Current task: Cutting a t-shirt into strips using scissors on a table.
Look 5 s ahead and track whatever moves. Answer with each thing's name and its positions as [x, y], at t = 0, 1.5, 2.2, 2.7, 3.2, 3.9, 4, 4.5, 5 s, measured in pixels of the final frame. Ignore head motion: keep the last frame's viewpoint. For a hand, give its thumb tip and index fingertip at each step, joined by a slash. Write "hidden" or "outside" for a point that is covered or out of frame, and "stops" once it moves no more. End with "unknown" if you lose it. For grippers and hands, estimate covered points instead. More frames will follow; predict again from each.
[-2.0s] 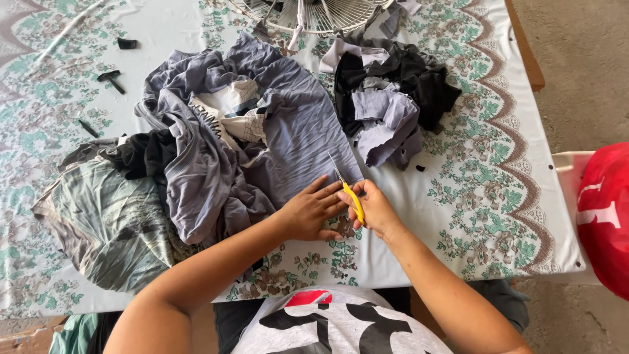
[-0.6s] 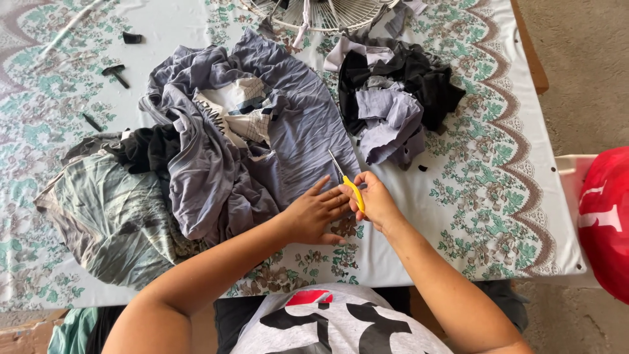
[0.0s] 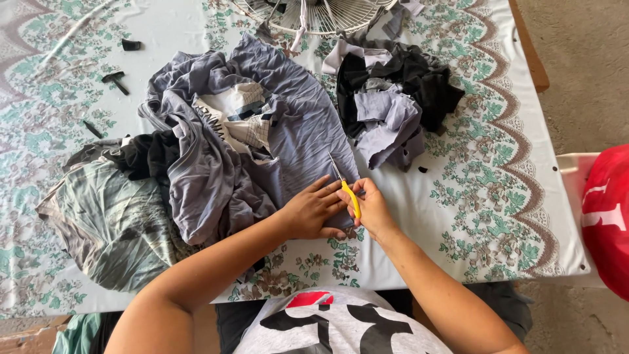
yellow-handled scissors: [347, 189] [344, 178] [343, 183] [343, 182] [338, 175] [344, 176] [342, 176] [343, 182] [344, 175]
lavender printed t-shirt: [248, 144] [248, 146] [250, 145] [250, 149] stops
left hand: [343, 240]/[353, 198] [346, 255]/[357, 209] [344, 238]/[349, 196] [344, 244]/[351, 205] [345, 245]/[351, 207] [340, 221]/[343, 181] [341, 227]/[346, 188] [341, 234]/[349, 197] [341, 237]/[349, 202]
right hand: [339, 189]/[353, 187] [337, 177]/[351, 176] [337, 183]/[349, 182] [336, 182]/[350, 181] [331, 174]/[346, 175] [339, 177]/[352, 177] [337, 177]/[349, 176] [336, 183]/[350, 182] [339, 177]/[351, 174]

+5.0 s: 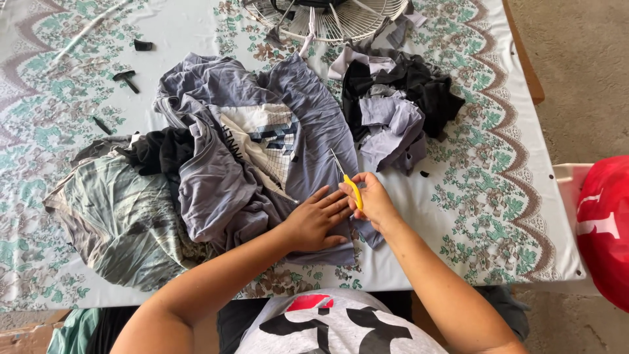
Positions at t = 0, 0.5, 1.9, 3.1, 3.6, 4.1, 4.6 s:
yellow-handled scissors: [348, 181] [346, 196] [347, 185] [343, 182] [344, 178] [342, 182] [342, 184]
left hand: [345, 242]/[352, 208] [334, 132]/[317, 110] [339, 239]/[347, 199] [339, 249]/[350, 210] [337, 247]/[349, 210] [337, 225]/[343, 187] [337, 235]/[344, 196]
right hand: [343, 183]/[355, 180] [340, 198]/[348, 189] [344, 183]/[352, 184] [335, 180]/[349, 182] [337, 176]/[349, 178] [337, 180]/[349, 183] [335, 182]/[348, 186]

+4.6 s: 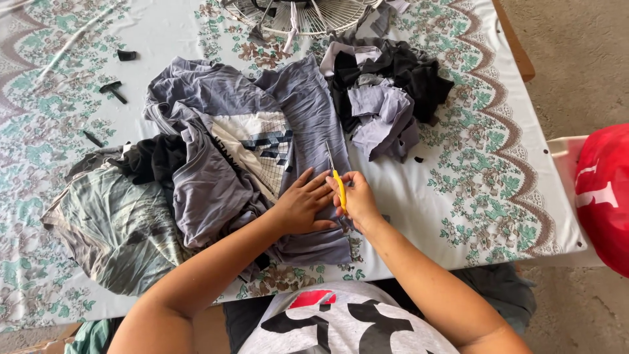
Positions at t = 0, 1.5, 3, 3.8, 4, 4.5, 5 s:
yellow-handled scissors: [337, 178] [338, 174] [333, 171] [333, 186] [333, 184] [329, 189] [330, 179]
lavender printed t-shirt: [252, 159] [250, 167] [255, 174] [248, 179] [247, 174] [249, 179] [253, 177]
left hand: [335, 229]/[340, 190] [335, 217]/[337, 188] [334, 231]/[337, 194] [315, 154]/[324, 142] [314, 127]/[311, 110] [313, 134]/[308, 114] [317, 236]/[312, 197]
right hand: [330, 177]/[343, 179] [332, 173]/[345, 174] [324, 169]/[340, 171] [326, 187]/[336, 177] [329, 185]/[338, 176] [323, 196]/[334, 179] [327, 178]/[334, 181]

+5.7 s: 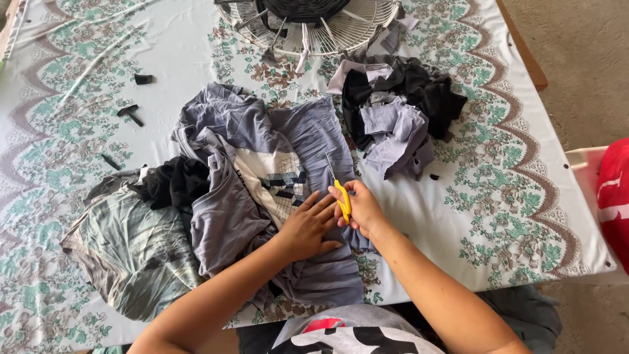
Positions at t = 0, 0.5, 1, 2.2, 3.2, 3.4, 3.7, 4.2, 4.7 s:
left hand: [339, 249]/[341, 213] [340, 251]/[343, 213] [341, 256]/[343, 218] [332, 226]/[336, 208] [340, 239]/[343, 203] [341, 242]/[346, 205] [341, 242]/[346, 204] [339, 245]/[345, 210] [335, 225]/[341, 196]
right hand: [335, 186]/[345, 188] [331, 184]/[341, 189] [327, 180]/[339, 184] [337, 176]/[344, 183] [335, 181]/[348, 185] [336, 181]/[349, 183] [333, 176]/[346, 181] [333, 172]/[346, 178] [336, 177]/[348, 182]

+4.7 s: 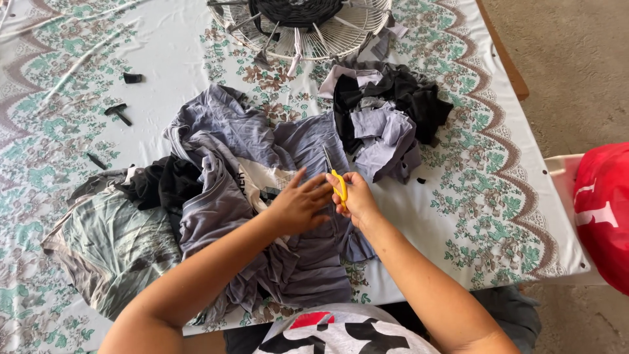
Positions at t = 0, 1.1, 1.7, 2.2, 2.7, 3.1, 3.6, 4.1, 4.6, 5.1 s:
yellow-handled scissors: [336, 177] [334, 169] [333, 168] [333, 163] [332, 169] [332, 168] [334, 161] [335, 160] [331, 159] [332, 153]
left hand: [329, 220]/[335, 192] [333, 229]/[335, 192] [331, 232]/[338, 195] [331, 234]/[339, 198] [314, 150]/[311, 133] [326, 198]/[324, 169] [329, 231]/[336, 196] [333, 237]/[344, 204] [334, 241]/[346, 208] [335, 247]/[347, 211]
right hand: [331, 172]/[342, 178] [328, 166]/[341, 171] [326, 165]/[339, 169] [326, 161]/[339, 164] [326, 167]/[334, 173] [326, 167]/[334, 177] [328, 156]/[339, 161] [326, 158]/[339, 160] [323, 157]/[336, 159] [324, 149]/[335, 154]

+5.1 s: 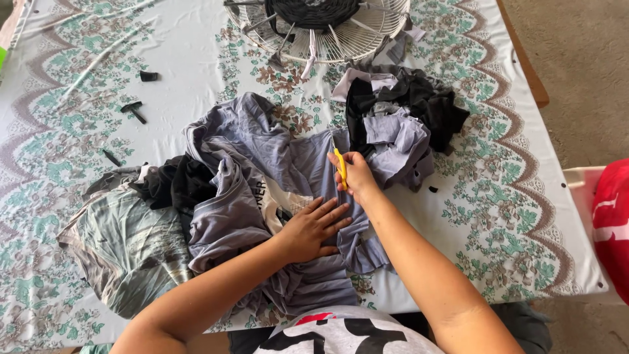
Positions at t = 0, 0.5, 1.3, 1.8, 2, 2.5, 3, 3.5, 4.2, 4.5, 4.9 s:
yellow-handled scissors: [339, 157] [337, 150] [333, 142] [367, 141] [388, 169] [411, 134] [383, 148] [366, 173] [339, 151] [337, 142] [352, 143]
lavender printed t-shirt: [270, 202] [269, 202] [269, 203] [264, 198] [264, 198] [264, 198] [263, 196] [265, 180] [268, 172] stops
lavender fabric strip: hidden hidden hidden [356, 207] [356, 212] [386, 166] [402, 148] stops
left hand: [339, 252]/[352, 217] [339, 254]/[352, 220] [340, 253]/[353, 219] [350, 232]/[360, 205] [352, 192]/[361, 184] [336, 162]/[332, 139] [331, 208]/[323, 179] [300, 134]/[282, 115] [302, 213]/[282, 188] [302, 194]/[287, 169] [318, 147]/[305, 134]
right hand: [332, 153]/[342, 158] [329, 148]/[338, 155] [329, 131]/[329, 146] [355, 159]/[362, 140] [372, 193]/[386, 159] [382, 152]/[402, 128] [381, 173]/[388, 142] [363, 181]/[360, 170] [329, 164]/[343, 141] [329, 155]/[339, 132] [344, 147]/[352, 131]

